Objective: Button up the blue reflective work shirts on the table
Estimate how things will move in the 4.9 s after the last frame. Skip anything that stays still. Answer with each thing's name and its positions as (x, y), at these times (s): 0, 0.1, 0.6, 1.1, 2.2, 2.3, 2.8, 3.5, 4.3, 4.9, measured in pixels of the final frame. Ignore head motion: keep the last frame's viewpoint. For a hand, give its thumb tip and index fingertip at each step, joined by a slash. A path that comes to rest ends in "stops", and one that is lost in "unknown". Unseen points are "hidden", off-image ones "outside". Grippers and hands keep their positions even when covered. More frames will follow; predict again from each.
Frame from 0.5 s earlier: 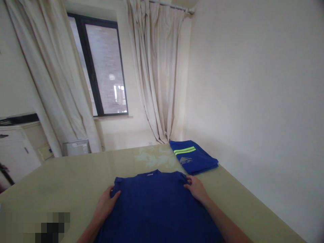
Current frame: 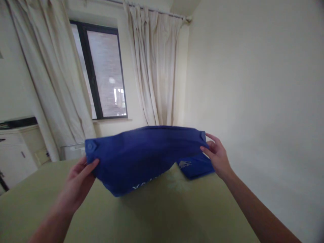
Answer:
blue short-sleeved work shirt with reflective stripe: (146, 155) (150, 174) (154, 201) (153, 198) (150, 190) (150, 191) (147, 182) (148, 183) (149, 186) (147, 186)
right hand: (201, 147)/(206, 136) (212, 176)/(209, 164) (181, 196)/(178, 184) (193, 161)/(193, 158) unknown

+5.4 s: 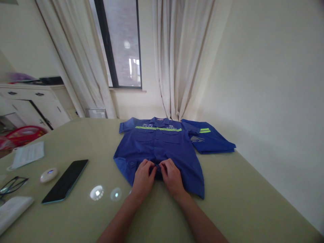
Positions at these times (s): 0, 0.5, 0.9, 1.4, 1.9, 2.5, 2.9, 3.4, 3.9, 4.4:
left hand: (155, 166)/(155, 171) (156, 164)/(156, 167) (157, 165)/(157, 167) (157, 166)/(158, 167) (156, 165)/(158, 166) (157, 164)/(157, 164) (157, 163)/(158, 165) (157, 165)/(159, 167) (157, 164)/(158, 163) (156, 165)/(157, 166)

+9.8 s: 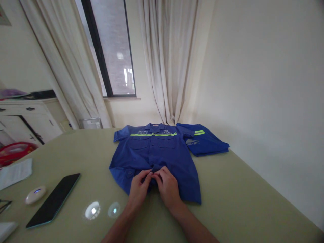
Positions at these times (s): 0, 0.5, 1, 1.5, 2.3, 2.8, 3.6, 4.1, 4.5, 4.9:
right hand: (155, 174)/(152, 177) (155, 175)/(151, 178) (155, 176)/(154, 180) (157, 174)/(155, 177) (156, 173)/(155, 177) (156, 174)/(153, 176) (155, 175)/(155, 174) (153, 180)/(150, 180) (153, 179)/(149, 180) (154, 177)/(151, 180)

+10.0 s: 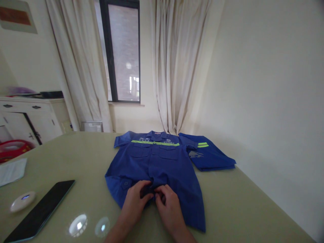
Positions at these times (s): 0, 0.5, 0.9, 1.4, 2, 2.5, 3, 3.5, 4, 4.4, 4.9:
blue short-sleeved work shirt with reflective stripe: (153, 168) (153, 168) (154, 168) (153, 168) (153, 168) (155, 168) (154, 169) (154, 170) (154, 171) (155, 172) (155, 177)
left hand: (150, 192)/(153, 185) (149, 191)/(155, 194) (151, 191)/(158, 191) (153, 194)/(157, 188) (152, 192)/(155, 190) (155, 189)/(155, 191) (153, 190)/(158, 190) (150, 181)/(155, 197) (155, 192)/(156, 186) (155, 188)/(152, 182) (153, 188)/(153, 187)
right hand: (158, 195)/(152, 194) (160, 194)/(154, 188) (157, 195)/(150, 185) (160, 190)/(153, 189) (162, 193)/(155, 189) (158, 189)/(154, 186) (160, 188)/(156, 190) (158, 191)/(152, 190) (167, 182)/(163, 178) (159, 194)/(155, 187) (156, 196)/(152, 194)

